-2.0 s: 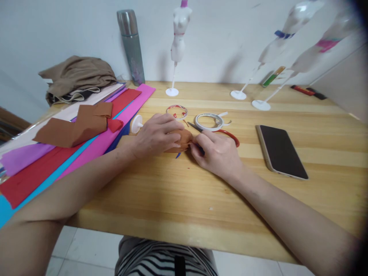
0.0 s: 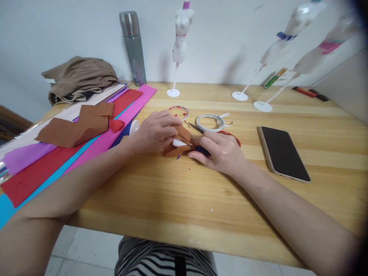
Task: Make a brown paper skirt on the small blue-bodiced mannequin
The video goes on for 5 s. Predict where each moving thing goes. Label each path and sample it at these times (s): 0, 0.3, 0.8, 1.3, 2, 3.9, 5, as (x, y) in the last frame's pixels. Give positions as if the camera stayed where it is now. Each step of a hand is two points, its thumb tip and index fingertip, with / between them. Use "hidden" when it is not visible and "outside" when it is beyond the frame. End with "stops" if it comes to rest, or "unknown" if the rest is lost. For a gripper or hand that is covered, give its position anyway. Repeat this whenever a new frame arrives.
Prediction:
small mannequin with blue bodice and brown paper skirt: (183, 139) (184, 139) (183, 140) (182, 141) (183, 140) (183, 140) (180, 127)
scissors with red and yellow handles: (228, 134) (228, 134) (228, 134) (228, 134) (228, 134) (212, 137) (236, 123)
left hand: (175, 134)/(171, 138) (177, 138)/(172, 141) (177, 141)/(174, 139) (169, 136)/(172, 138) (171, 138)/(171, 137) (160, 134)/(160, 140) (157, 128)/(155, 135)
right hand: (187, 152)/(196, 148) (191, 149)/(195, 148) (189, 149)/(194, 148) (190, 149)/(194, 148) (191, 149)/(194, 148) (216, 140)/(217, 137) (218, 134)/(222, 116)

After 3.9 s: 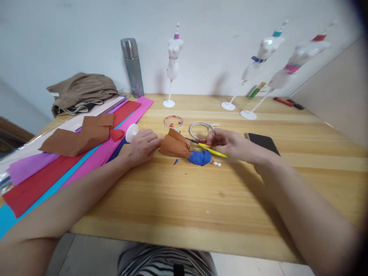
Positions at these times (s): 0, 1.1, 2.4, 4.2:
small mannequin with blue bodice and brown paper skirt: (179, 147) (176, 136) (176, 111) (178, 95)
scissors with red and yellow handles: (205, 144) (222, 133) (204, 148) (203, 132)
left hand: (158, 142)/(158, 147) (155, 137)/(154, 143) (165, 130)/(160, 137) (180, 119)/(174, 120)
right hand: (209, 146)/(210, 144) (208, 142)/(211, 126) (192, 153)/(197, 135) (199, 135)/(187, 133)

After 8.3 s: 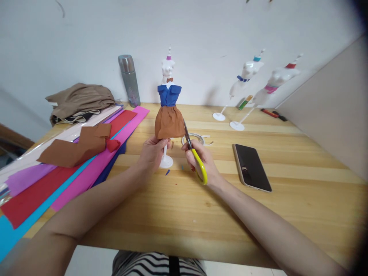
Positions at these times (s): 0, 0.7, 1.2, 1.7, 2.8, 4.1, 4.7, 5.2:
small mannequin with blue bodice and brown paper skirt: (170, 117) (169, 117) (170, 118) (167, 120) (165, 123) stops
scissors with red and yellow handles: (191, 148) (190, 150) (191, 150) hidden (186, 156) stops
right hand: (180, 150)/(185, 153) (180, 153)/(181, 152) (187, 154)/(179, 150) unknown

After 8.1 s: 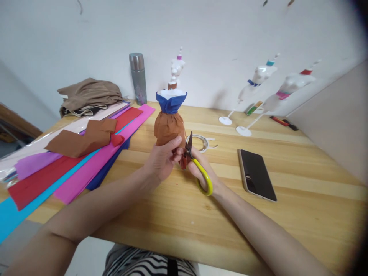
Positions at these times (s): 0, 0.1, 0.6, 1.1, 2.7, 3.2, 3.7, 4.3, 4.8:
scissors with red and yellow handles: (190, 157) (191, 158) (190, 156) (192, 155) hidden (207, 147) (215, 148) (211, 157) (209, 158)
left hand: (186, 135)/(179, 139) (186, 136)/(180, 139) (186, 136)/(180, 139) (184, 138)/(178, 139) (184, 140)/(175, 140) (186, 141)/(178, 149) (198, 162)/(186, 166) (211, 140)/(204, 141) (204, 141)/(198, 150)

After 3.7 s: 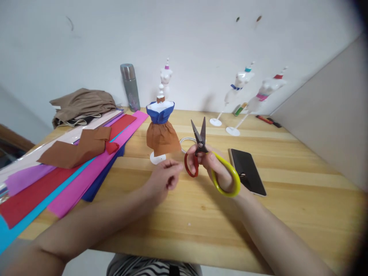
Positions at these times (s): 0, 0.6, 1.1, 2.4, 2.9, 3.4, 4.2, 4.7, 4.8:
scissors with red and yellow handles: (203, 150) (201, 159) (199, 160) (222, 151) (233, 144) (234, 141) (227, 141) (218, 144) (215, 144)
left hand: (190, 164)/(180, 169) (198, 144)/(192, 145) (192, 144)/(187, 154) (200, 163)/(194, 169) (199, 163)/(193, 167) (199, 163)/(186, 187) (202, 167)/(197, 165) (200, 163)/(188, 174) (195, 163)/(185, 167)
right hand: (206, 153)/(191, 156) (192, 168)/(189, 163) (186, 168)/(192, 162) (196, 159)/(205, 152) (208, 150)/(215, 145) (210, 141)/(220, 141) (205, 146)/(211, 141) (200, 146)/(204, 143) (198, 148)/(201, 145)

